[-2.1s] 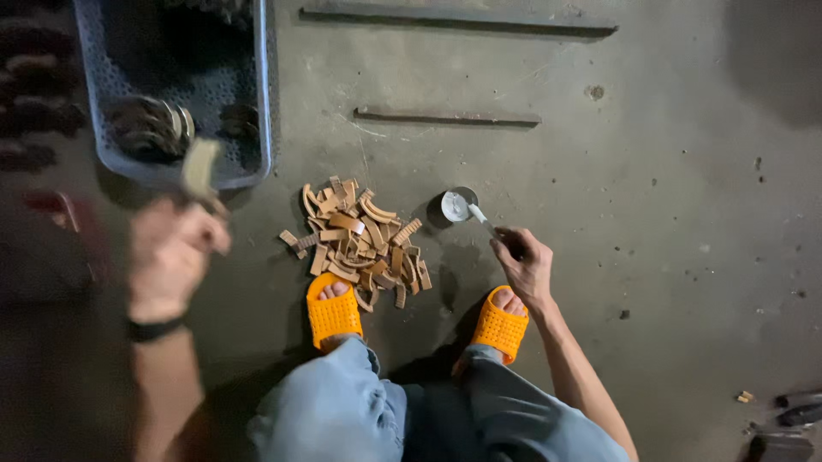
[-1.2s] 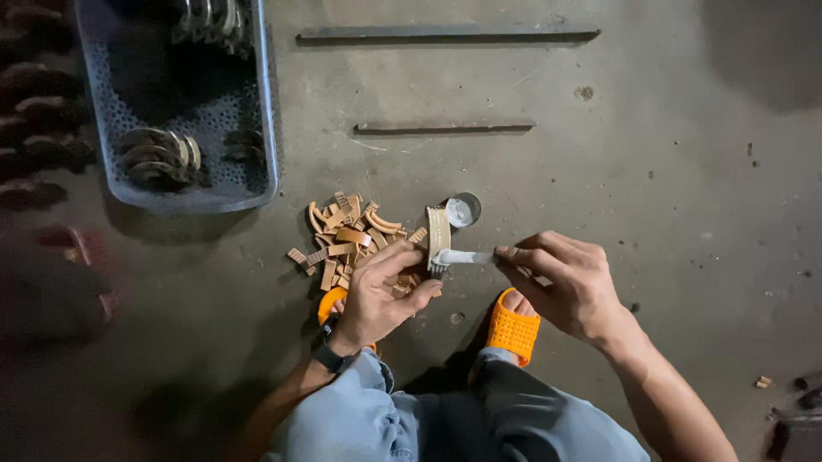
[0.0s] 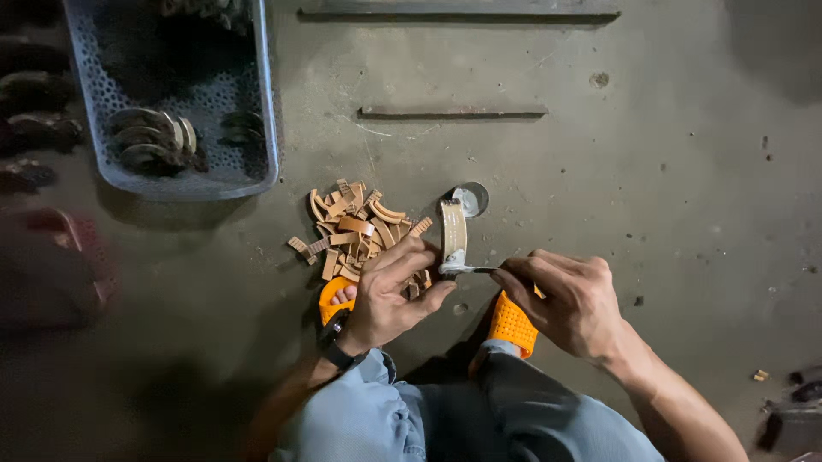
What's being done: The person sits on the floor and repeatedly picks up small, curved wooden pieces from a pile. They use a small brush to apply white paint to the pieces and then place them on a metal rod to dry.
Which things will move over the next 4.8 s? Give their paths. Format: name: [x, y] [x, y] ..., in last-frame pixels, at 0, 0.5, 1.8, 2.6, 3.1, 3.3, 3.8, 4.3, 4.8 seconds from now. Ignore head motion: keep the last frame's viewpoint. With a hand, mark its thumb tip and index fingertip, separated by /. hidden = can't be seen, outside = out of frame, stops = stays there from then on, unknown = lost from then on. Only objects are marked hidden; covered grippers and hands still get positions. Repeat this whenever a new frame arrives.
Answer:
small flat applicator with dark handle: [488, 271] [501, 255] [557, 219] [500, 274] [507, 259] [513, 256] [528, 251] [527, 213] [549, 263]
curved metal brake shoe: [452, 236] [462, 250] [472, 267] [460, 235] [472, 247] [477, 253] [487, 264] [474, 255] [567, 48]
left hand: [458, 281]/[442, 269] [459, 289]/[453, 277] [464, 299]/[455, 291] [467, 276]/[456, 265] [471, 281]/[460, 270] [469, 286]/[465, 275] [470, 296]/[472, 282] [463, 296]/[470, 277] [553, 75]/[558, 62]
right hand: [499, 274]/[505, 276] [510, 261]/[509, 266] [563, 232]/[556, 238] [513, 284]/[513, 284] [521, 265]/[520, 268] [527, 258]/[524, 264] [533, 253]/[533, 269] [543, 223]/[537, 216] [553, 274]/[548, 272]

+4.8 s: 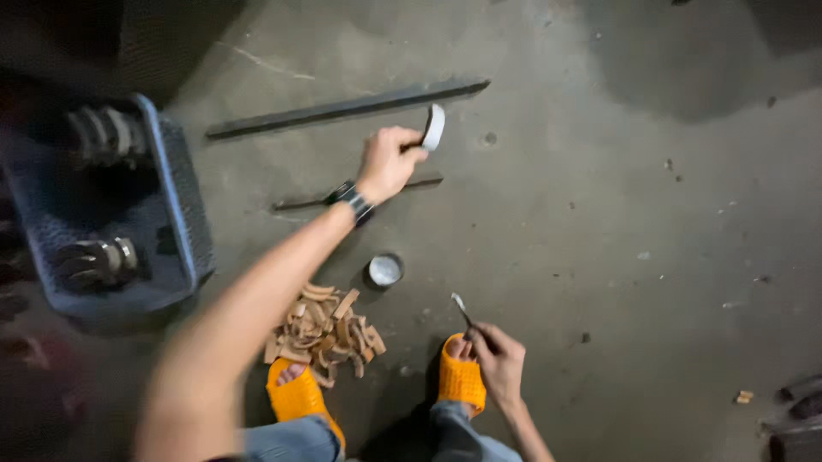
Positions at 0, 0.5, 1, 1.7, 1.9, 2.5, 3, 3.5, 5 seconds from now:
small flat applicator with dark handle: [467, 320] [486, 332] [487, 296] [382, 305] [381, 306] [317, 301] [340, 292] [337, 279] [338, 286]
curved metal brake shoe: [432, 128] [444, 81] hidden hidden hidden hidden hidden hidden hidden
curved tan wooden piece: hidden hidden hidden hidden hidden [272, 290] [281, 292] [295, 297] [295, 292]
left hand: [424, 153]/[428, 140] [453, 104]/[446, 114] [328, 263]/[320, 258] [301, 310]/[304, 307] [317, 310]/[319, 304] [275, 319]/[254, 316] [288, 322]/[264, 318] [299, 329]/[276, 323] [298, 319]/[278, 314]
right hand: [471, 331]/[468, 330] [490, 345]/[486, 344] [490, 307]/[491, 302] [385, 313]/[387, 309] [385, 314]/[389, 310] [325, 311]/[323, 321] [346, 305]/[345, 313] [348, 291]/[344, 303] [345, 295]/[353, 307]

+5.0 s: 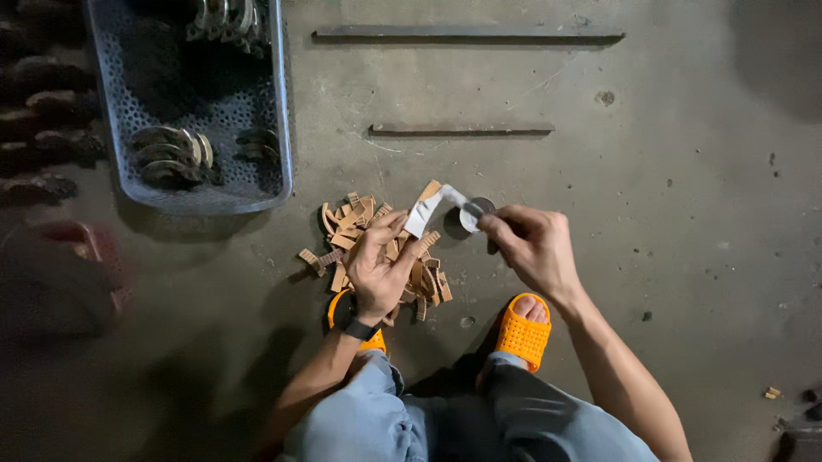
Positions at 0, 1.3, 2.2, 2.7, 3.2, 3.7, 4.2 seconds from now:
small flat applicator with dark handle: [473, 210] [519, 263] [470, 265] [498, 255] [552, 248] [514, 267] [513, 276]
curved tan wooden piece: [424, 209] outside hidden hidden hidden hidden hidden
curved metal brake shoe: hidden hidden [250, 159] [237, 149] [466, 232] [490, 238] [486, 240]
left hand: [422, 238]/[403, 230] outside [263, 167]/[257, 172] [254, 153]/[256, 157] [471, 266]/[464, 265] [485, 286]/[468, 278] [484, 286]/[467, 279]
right hand: [481, 220]/[483, 234] [527, 274]/[524, 289] [476, 278]/[474, 270] [506, 272]/[506, 261] [574, 254]/[558, 265] [525, 269]/[528, 280] [535, 282]/[539, 286]

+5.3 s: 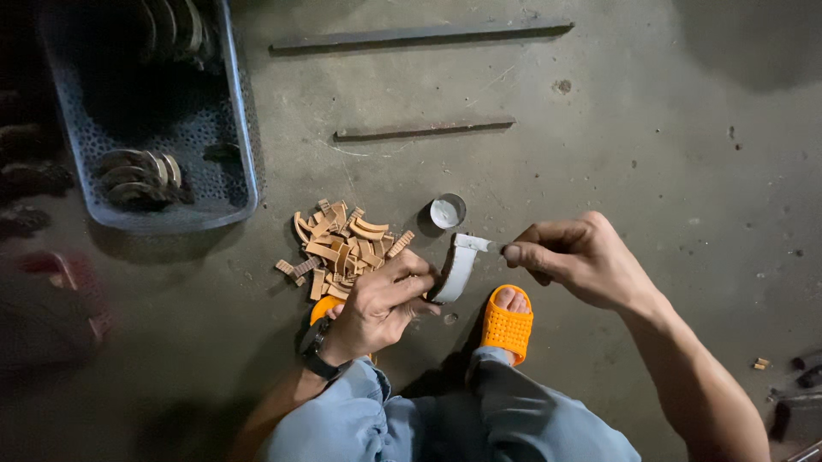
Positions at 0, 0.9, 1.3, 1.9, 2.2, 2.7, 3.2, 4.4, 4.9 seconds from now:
small flat applicator with dark handle: [497, 249] [521, 238] [544, 288] [541, 274] [518, 246] [446, 259] [443, 257] [453, 264] [454, 269]
curved metal brake shoe: [455, 268] [513, 108] [556, 10] [538, 18] stops
left hand: [440, 307]/[437, 295] [470, 143]/[468, 130] [543, 44]/[534, 33] [486, 101]/[475, 97] [329, 223]/[328, 218] [330, 280]/[331, 272] [333, 260]/[336, 253] [333, 215]/[333, 209] [394, 285]/[396, 252]
right hand: [506, 250]/[518, 272] [521, 247]/[519, 251] [546, 298]/[542, 303] [543, 285]/[542, 293] [515, 253]/[518, 263] [448, 268]/[450, 271] [445, 267]/[447, 269] [450, 270]/[454, 279] [453, 274]/[454, 274]

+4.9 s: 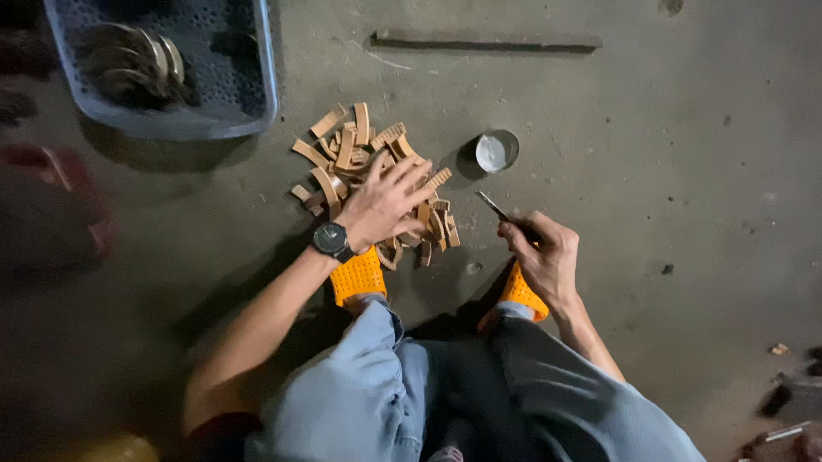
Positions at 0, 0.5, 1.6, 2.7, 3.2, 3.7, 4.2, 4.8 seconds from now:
small flat applicator with dark handle: [503, 217] [499, 216] [464, 185] [449, 182] [474, 191] [470, 194] [491, 181] [486, 183]
left hand: [425, 224]/[432, 188] [391, 150]/[391, 142] [391, 192]/[397, 169] [437, 206]/[404, 185] [434, 198]/[403, 184] [441, 202]/[417, 190] [425, 206]/[397, 187] [416, 204]/[389, 187]
right hand: [501, 223]/[502, 223] [499, 224]/[500, 224] [468, 195]/[466, 201] [455, 190]/[459, 213] [488, 203]/[486, 213] [478, 202]/[476, 218] [496, 190]/[496, 202] [485, 190]/[493, 189]

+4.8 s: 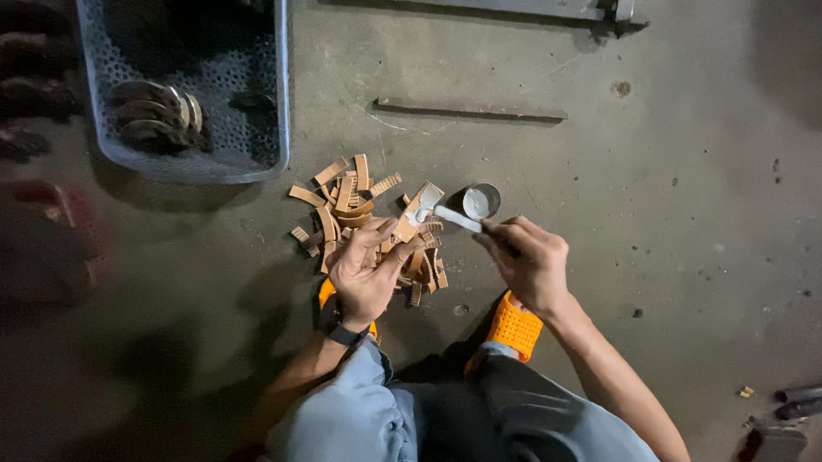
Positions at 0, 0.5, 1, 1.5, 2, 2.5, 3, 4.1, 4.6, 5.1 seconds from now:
small flat applicator with dark handle: [477, 227] [477, 218] [458, 241] [476, 203] [427, 227] [475, 179] [460, 226] [508, 199] [484, 214] [552, 185]
curved tan wooden piece: [419, 212] [429, 217] [427, 214] [431, 220] [431, 275] [440, 220] [423, 212] [427, 215] [438, 202] [437, 195]
left hand: [415, 244]/[392, 228] [434, 244]/[412, 233] [429, 241]/[408, 232] [433, 247]/[410, 237] [433, 245]/[443, 200] [424, 252]/[408, 231] [421, 243]/[397, 233] [420, 246]/[398, 232] [429, 232]/[410, 223] [427, 226]/[412, 214]
right hand: [476, 234]/[483, 233] [489, 228]/[486, 237] [466, 251]/[465, 260] [484, 218]/[479, 228] [432, 246]/[428, 229] [478, 197]/[476, 201] [467, 233]/[472, 254] [511, 208]/[514, 232] [490, 222]/[486, 227] [561, 195]/[554, 208]

